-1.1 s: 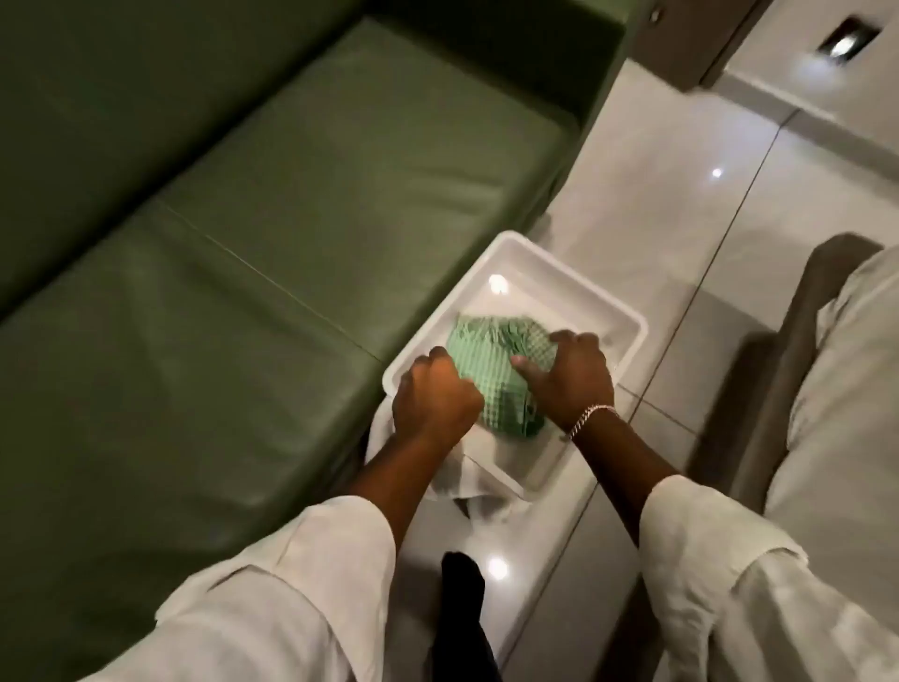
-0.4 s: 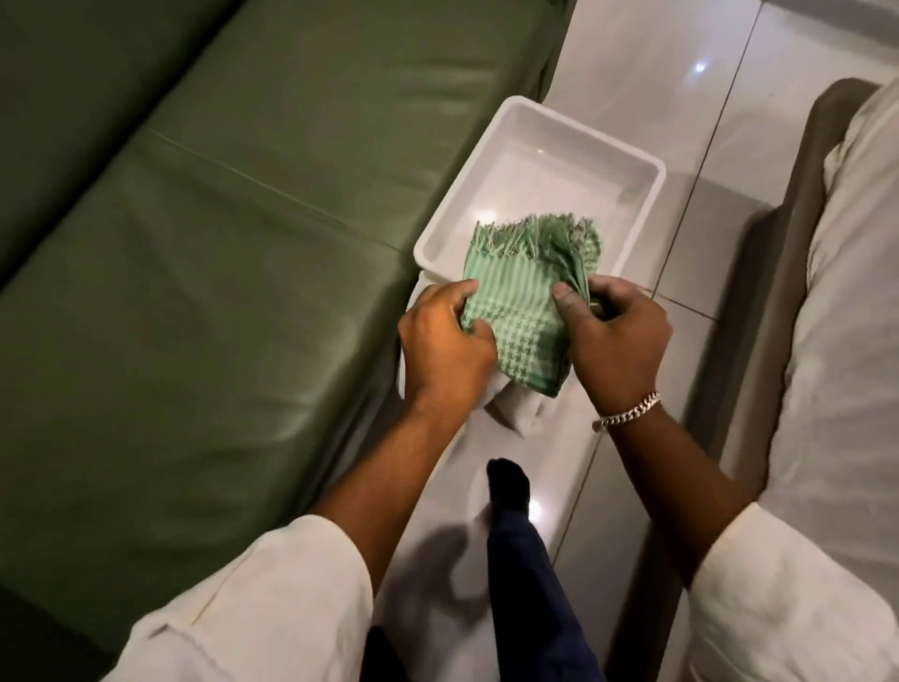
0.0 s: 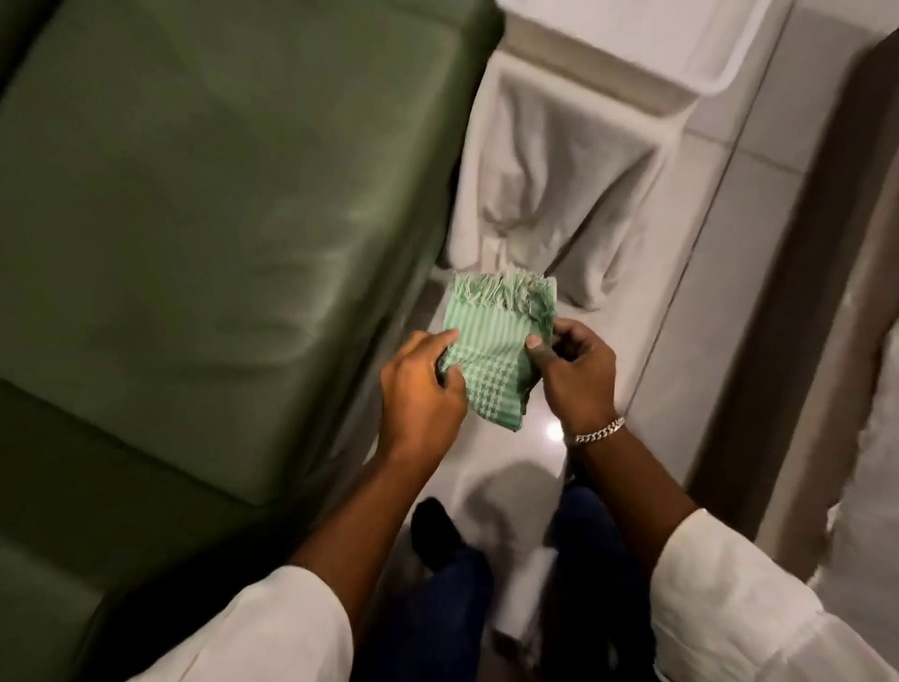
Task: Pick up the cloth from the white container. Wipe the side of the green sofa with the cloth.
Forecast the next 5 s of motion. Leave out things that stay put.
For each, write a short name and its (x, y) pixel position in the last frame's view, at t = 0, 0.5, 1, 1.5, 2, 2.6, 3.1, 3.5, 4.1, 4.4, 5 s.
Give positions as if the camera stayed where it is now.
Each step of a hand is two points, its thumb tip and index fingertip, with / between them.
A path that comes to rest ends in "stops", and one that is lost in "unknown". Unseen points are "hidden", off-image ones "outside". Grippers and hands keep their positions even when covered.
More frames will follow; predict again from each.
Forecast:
green checked fringed cloth: (497, 345) (373, 426) (351, 412) (363, 394) (368, 394) (371, 394) (392, 342) (402, 320) (420, 275) (409, 304) (491, 168)
left hand: (452, 365)/(454, 329) (352, 448)/(353, 429) (330, 431)/(344, 396) (353, 388)/(341, 322) (365, 375)/(353, 306) (394, 342)/(391, 271) (408, 333)/(405, 257) (407, 325)/(409, 249) (409, 309)/(415, 238) (408, 307)/(414, 239) (530, 122)/(504, 143)
right hand: (530, 345)/(536, 328) (387, 427)/(390, 410) (376, 379)/(382, 376) (374, 377)/(388, 364) (377, 381)/(390, 370) (366, 382)/(393, 365) (392, 324)/(409, 312) (405, 305)/(419, 289) (422, 265)/(436, 244) (424, 294)/(430, 280) (514, 166)/(515, 126)

